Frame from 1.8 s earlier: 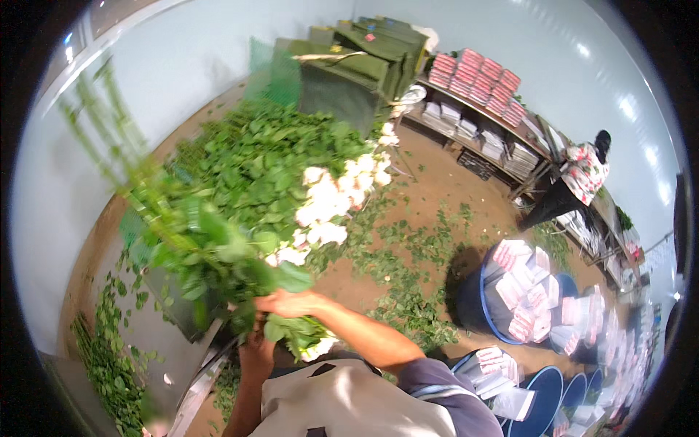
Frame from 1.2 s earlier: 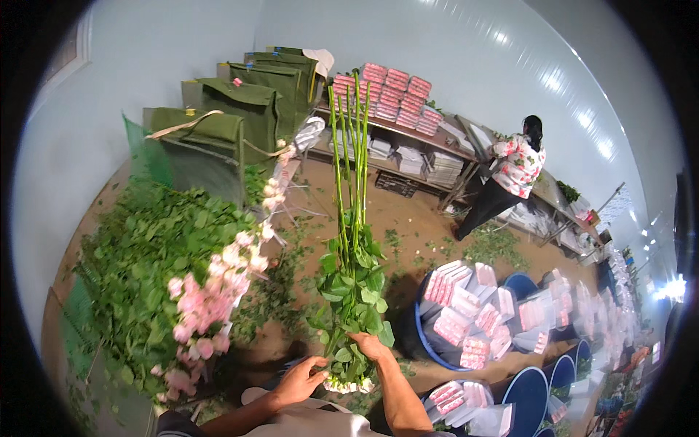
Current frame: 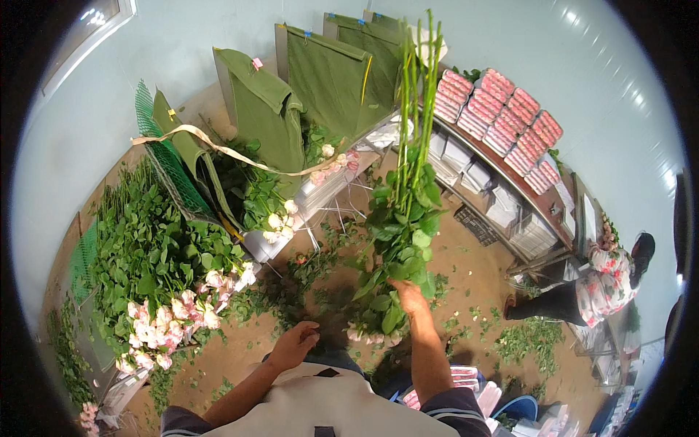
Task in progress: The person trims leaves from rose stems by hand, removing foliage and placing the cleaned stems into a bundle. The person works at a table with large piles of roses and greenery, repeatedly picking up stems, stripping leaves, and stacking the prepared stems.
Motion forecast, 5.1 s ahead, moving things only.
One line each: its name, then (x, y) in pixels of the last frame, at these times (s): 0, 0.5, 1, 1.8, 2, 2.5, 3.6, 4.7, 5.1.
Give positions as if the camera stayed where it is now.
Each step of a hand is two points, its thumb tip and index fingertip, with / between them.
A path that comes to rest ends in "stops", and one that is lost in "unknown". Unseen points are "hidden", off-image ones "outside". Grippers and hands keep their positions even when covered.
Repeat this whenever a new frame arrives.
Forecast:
bunch of long-stemmed pale roses: (404, 224) (389, 127) (306, 119) (334, 155) (334, 155) hidden hidden hidden hidden
beige tie strap: (224, 150) (224, 150) (224, 150) (168, 212) (191, 190) (160, 149) stops
left hand: (317, 337)/(316, 327) (307, 294)/(307, 286) (301, 229)/(289, 227) (249, 250)/(273, 256) (280, 243)/(282, 252) (284, 352)/(277, 342) (123, 313)/(118, 311) (100, 350)/(94, 346) (95, 346)/(95, 342)
right hand: (393, 285)/(387, 279) (381, 176)/(382, 165) (304, 121)/(312, 118) (332, 223)/(325, 220) (332, 231)/(329, 228) (292, 319)/(290, 314) (173, 383)/(178, 382) (117, 398)/(119, 393) (112, 386)/(114, 384)

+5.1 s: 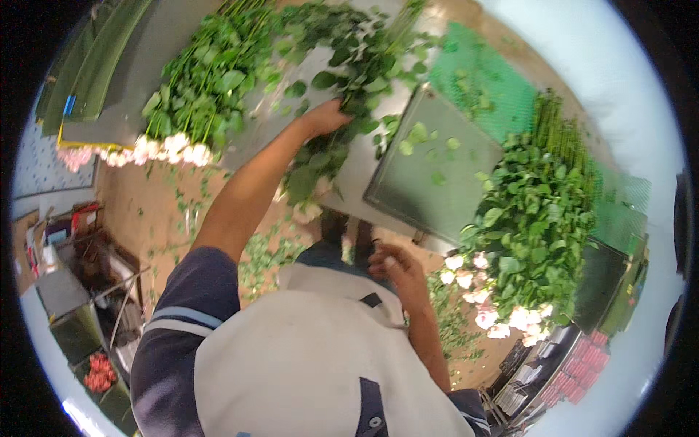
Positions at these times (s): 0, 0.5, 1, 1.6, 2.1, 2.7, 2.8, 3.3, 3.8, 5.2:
small bunch of pale roses: (349, 104) (354, 108) (488, 141) (586, 373) (607, 303) (558, 319) (558, 319) (558, 319) (558, 319) hidden
left hand: (350, 120)/(349, 111) (349, 123)/(344, 110) (497, 258)/(494, 231) (538, 375)/(551, 362) (525, 350)/(526, 340) (534, 286)/(532, 262) (522, 245)/(507, 213) (499, 209)/(472, 180) (499, 200)/(477, 204) (212, 79)/(186, 78)
right hand: (387, 259)/(380, 247) (385, 258)/(383, 248) (472, 313)/(502, 280) (568, 384)/(567, 378) (593, 315)/(593, 314) (575, 300)/(579, 297) (584, 316)/(587, 315) (551, 291)/(554, 272) (517, 221)/(522, 229) (492, 196)/(498, 184)

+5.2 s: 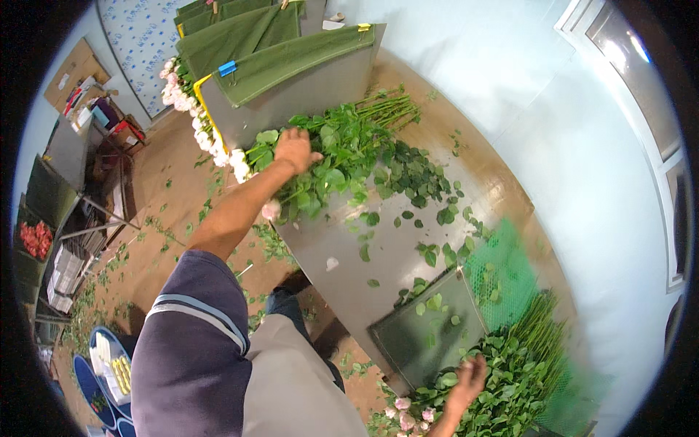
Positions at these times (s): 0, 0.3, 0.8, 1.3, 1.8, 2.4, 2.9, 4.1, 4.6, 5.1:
leafy bunch of pink roses: (328, 153) (329, 153) (348, 167) (168, 82) (122, 42) hidden hidden hidden hidden hidden
large bundle of pink roses: hidden hidden hidden hidden hidden hidden hidden (479, 375) (496, 379) (486, 378)
left hand: (319, 157)/(302, 136) (317, 162)/(299, 150) (333, 207)/(335, 195) (166, 172)/(186, 132) (132, 64)/(137, 54) (220, 52)/(222, 41) (188, 207)/(192, 209) (457, 375)/(447, 362) (480, 401)/(471, 393) (468, 385)/(466, 371)
right hand: (466, 366)/(475, 359) (356, 228)/(363, 229) (340, 200)/(339, 205) (188, 178)/(205, 177) (121, 59)/(129, 57) (170, 169)/(184, 173) (214, 278)/(227, 281) (461, 421)/(471, 423) (474, 403)/(486, 409) (465, 400)/(486, 394)

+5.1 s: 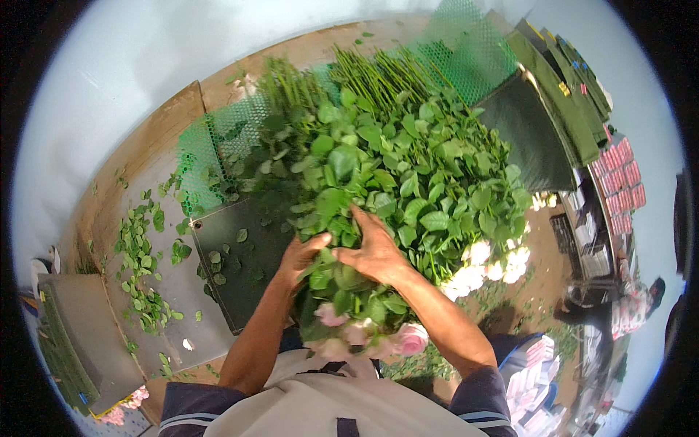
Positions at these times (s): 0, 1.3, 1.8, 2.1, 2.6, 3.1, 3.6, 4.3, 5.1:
large bundle of pink roses: (333, 202) (296, 223) (241, 237) (234, 248) (121, 266) (159, 274) (167, 268) stops
left hand: (326, 237)/(322, 222) (281, 256)/(279, 249) (224, 265)/(236, 260) (231, 283)/(236, 268) (151, 305)/(152, 291) (164, 303)/(167, 298) (171, 295)/(165, 286) (167, 301)/(166, 294) (152, 309)/(154, 304)
right hand: (339, 254)/(355, 207) (294, 239)/(322, 223) (228, 266)/(257, 255) (229, 280)/(242, 263) (152, 323)/(146, 280) (162, 299)/(170, 285) (185, 285)/(189, 252) (171, 290)/(170, 267) (158, 308)/(153, 290)

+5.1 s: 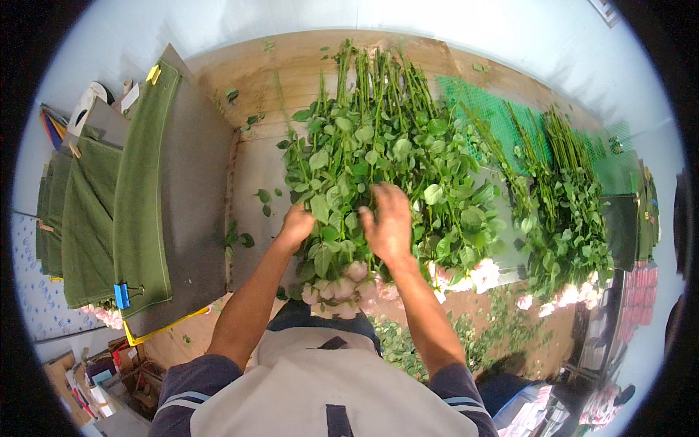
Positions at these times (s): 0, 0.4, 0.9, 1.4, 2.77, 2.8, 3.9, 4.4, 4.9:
large bundle of pink roses: (382, 180) (369, 189) (367, 182) stops
handful of pink rose stems: hidden (279, 199) (303, 184) (296, 186) (297, 202) (297, 203) (278, 201) (257, 205) (253, 200)
left hand: (319, 207)/(322, 203) (288, 217)/(290, 214) (313, 211)/(312, 193) (290, 207)/(296, 210) (288, 212)/(282, 207) (289, 213)/(281, 206) (277, 224)/(271, 212) (260, 220)/(257, 217) (251, 227)/(245, 219)
right hand: (366, 210)/(378, 188) (408, 205)/(416, 190) (317, 193)/(326, 173) (370, 176)/(380, 165) (330, 197)/(351, 186) (331, 199)/(356, 185) (289, 202)/(293, 214) (263, 227)/(268, 224) (299, 209)/(312, 203)

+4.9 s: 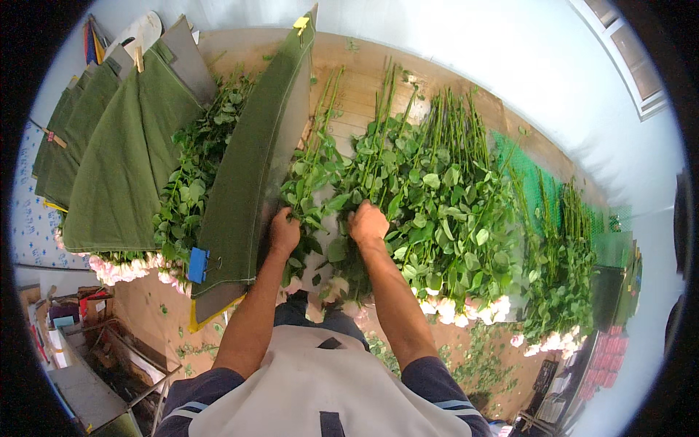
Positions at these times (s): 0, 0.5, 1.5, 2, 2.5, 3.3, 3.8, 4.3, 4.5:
single pink rose stem: hidden hidden hidden hidden hidden (350, 211) (341, 199) (333, 194) (332, 189)
left hand: (296, 217)/(290, 207) (300, 213)/(300, 202) (295, 214)/(291, 205) (294, 214)/(288, 209) (295, 231)/(292, 203) (349, 231)/(347, 225) (342, 222)/(338, 216) (329, 217)/(325, 210) (329, 217)/(327, 211)
right hand: (352, 214)/(365, 211) (354, 204)/(359, 200) (327, 233)/(337, 233) (309, 221)/(313, 213) (309, 216)/(310, 211) (413, 211)/(410, 213) (396, 211)/(406, 200) (372, 209)/(382, 209) (375, 193)/(384, 193)

